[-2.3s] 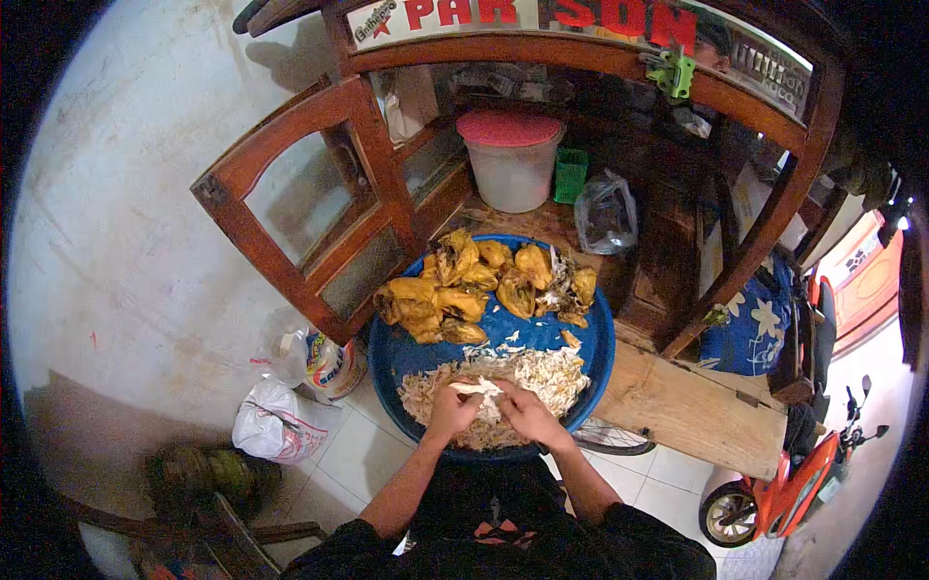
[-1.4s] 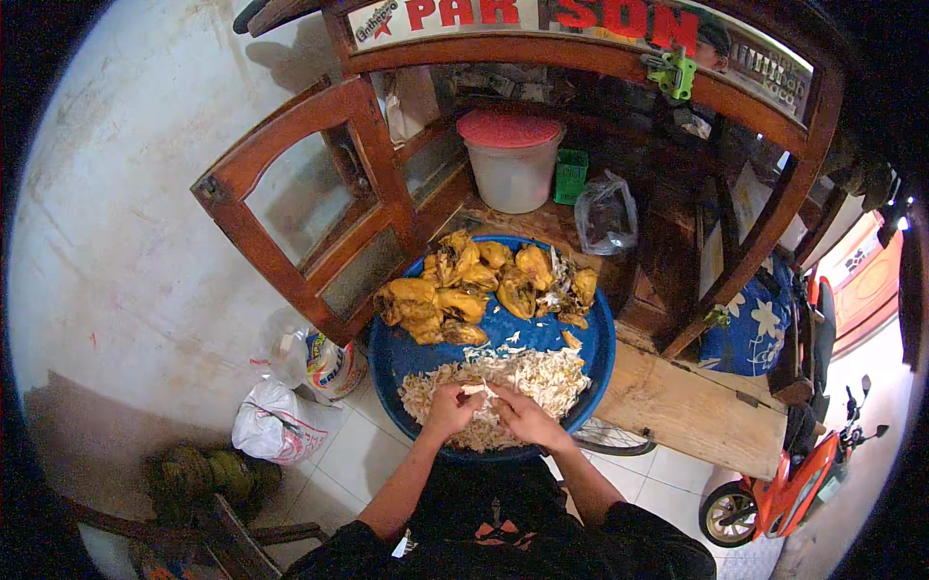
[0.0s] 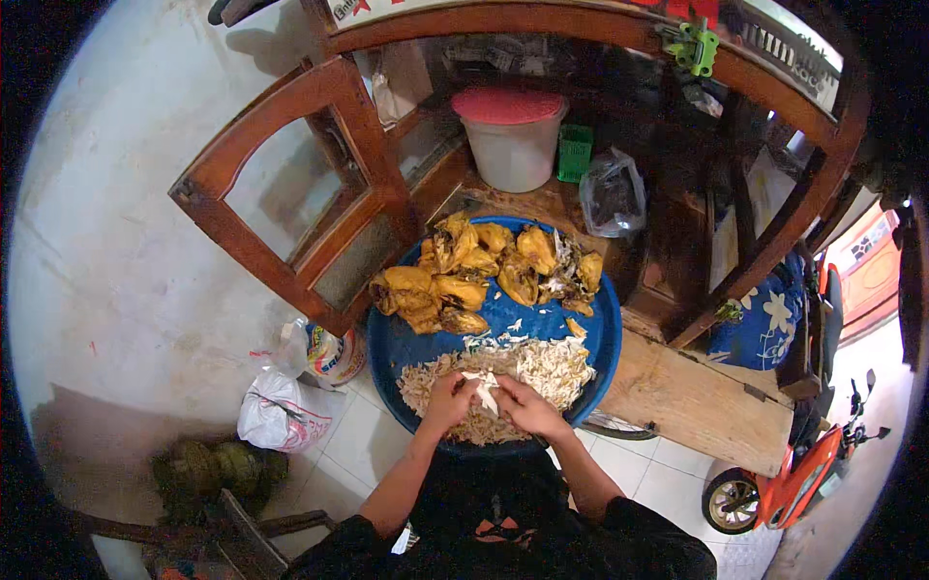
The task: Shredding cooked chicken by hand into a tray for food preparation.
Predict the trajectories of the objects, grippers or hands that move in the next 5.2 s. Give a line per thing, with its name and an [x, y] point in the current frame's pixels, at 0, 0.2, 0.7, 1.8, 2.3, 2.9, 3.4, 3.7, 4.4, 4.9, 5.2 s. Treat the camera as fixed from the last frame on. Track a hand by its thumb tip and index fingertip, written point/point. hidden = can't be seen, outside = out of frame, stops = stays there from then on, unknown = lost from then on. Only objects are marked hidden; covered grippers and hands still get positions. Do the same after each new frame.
right hand: [497, 394]/[494, 382] [495, 392]/[490, 375] [512, 384]/[507, 368] [512, 396]/[508, 381] [502, 404]/[492, 391] [512, 399]/[504, 380] [504, 396]/[496, 377] [504, 396]/[494, 381] [496, 395]/[486, 375] [515, 378]/[505, 362] [493, 399]/[483, 376]

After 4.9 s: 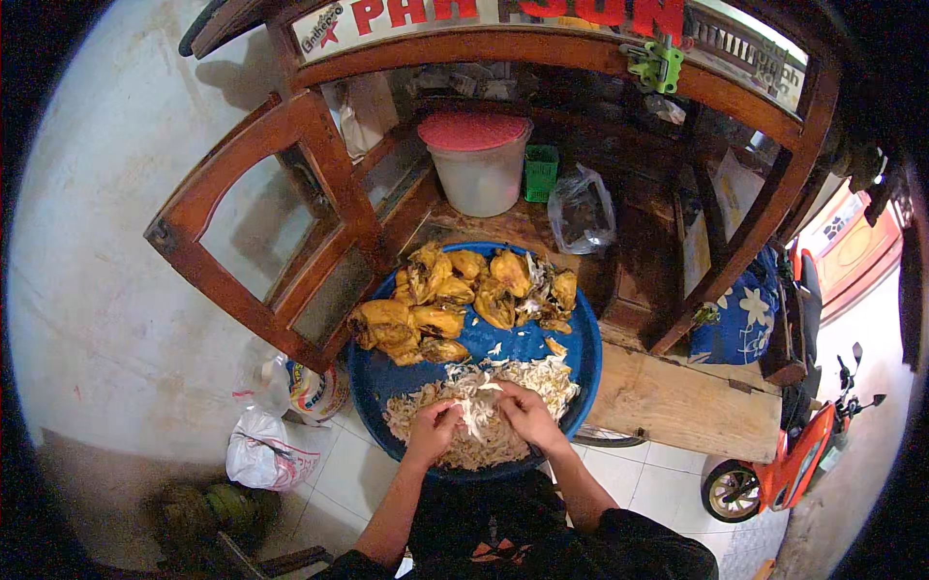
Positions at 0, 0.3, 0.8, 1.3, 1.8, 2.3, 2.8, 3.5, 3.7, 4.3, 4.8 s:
right hand: [499, 400]/[488, 386] [480, 423]/[467, 402] [478, 418]/[464, 399] [480, 421]/[467, 402] [486, 414]/[473, 393] [483, 422]/[470, 406] [485, 416]/[472, 398] [486, 419]/[476, 403] [483, 420]/[472, 405] [486, 423]/[475, 409] [483, 428]/[470, 415]

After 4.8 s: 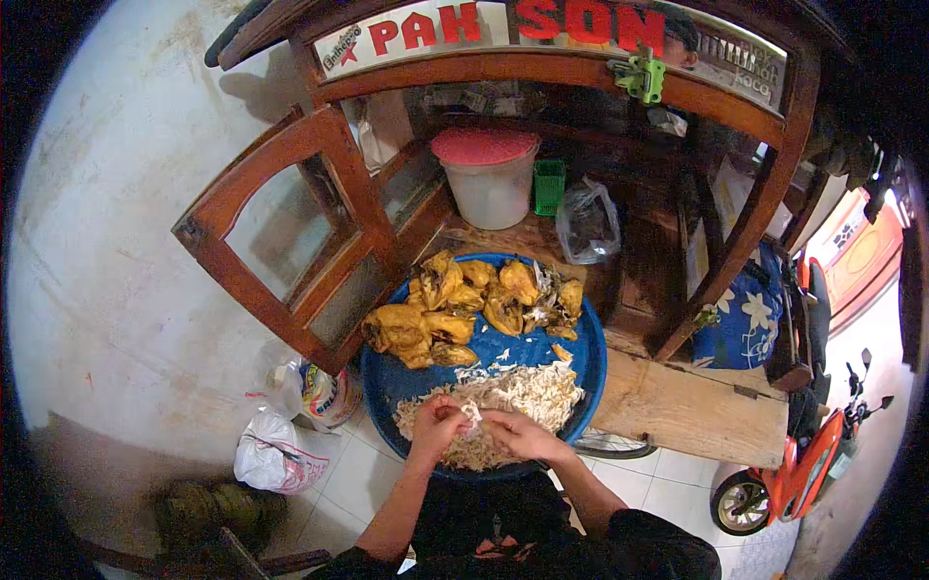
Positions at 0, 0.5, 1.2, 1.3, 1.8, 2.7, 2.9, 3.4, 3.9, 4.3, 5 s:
left hand: [463, 415]/[459, 409] [478, 424]/[476, 413] [477, 421]/[476, 421] [478, 423]/[476, 422] [476, 423]/[472, 413] [468, 420]/[465, 411] stops

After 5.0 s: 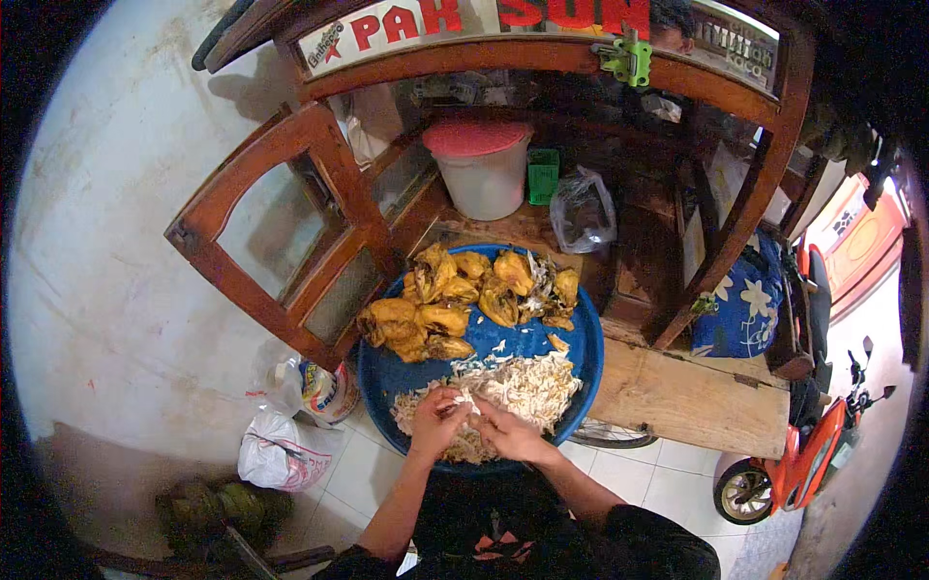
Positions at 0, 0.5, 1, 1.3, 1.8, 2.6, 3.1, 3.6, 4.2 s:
left hand: [469, 406]/[460, 397] [468, 413]/[465, 399] [467, 412]/[461, 400] [470, 411]/[463, 399] [464, 412]/[460, 402] [463, 414]/[461, 403] [465, 413]/[467, 416] stops

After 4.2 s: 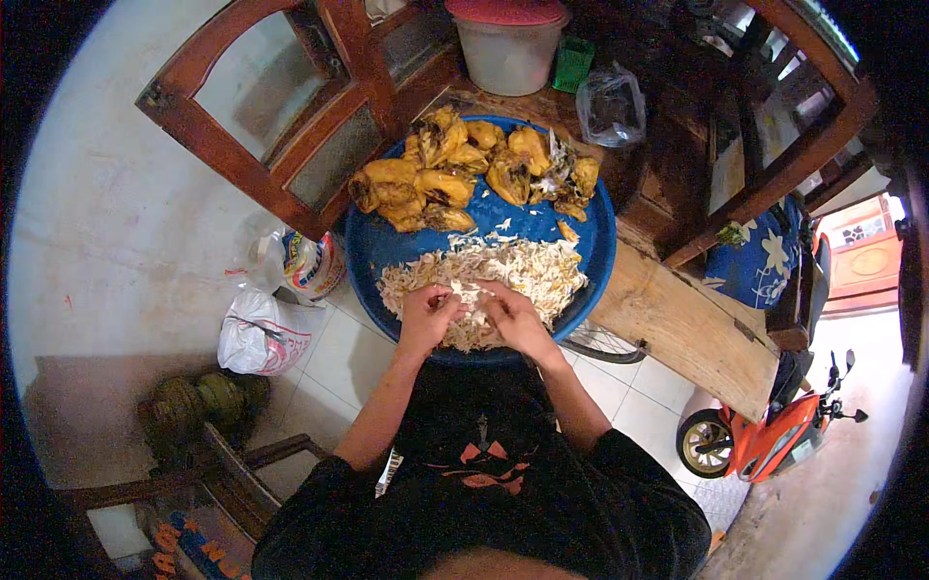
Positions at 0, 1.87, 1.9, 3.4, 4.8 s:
right hand: [486, 304]/[478, 284] [481, 308]/[469, 288] [482, 308]/[471, 288] [479, 309]/[473, 297] [497, 295]/[500, 286]

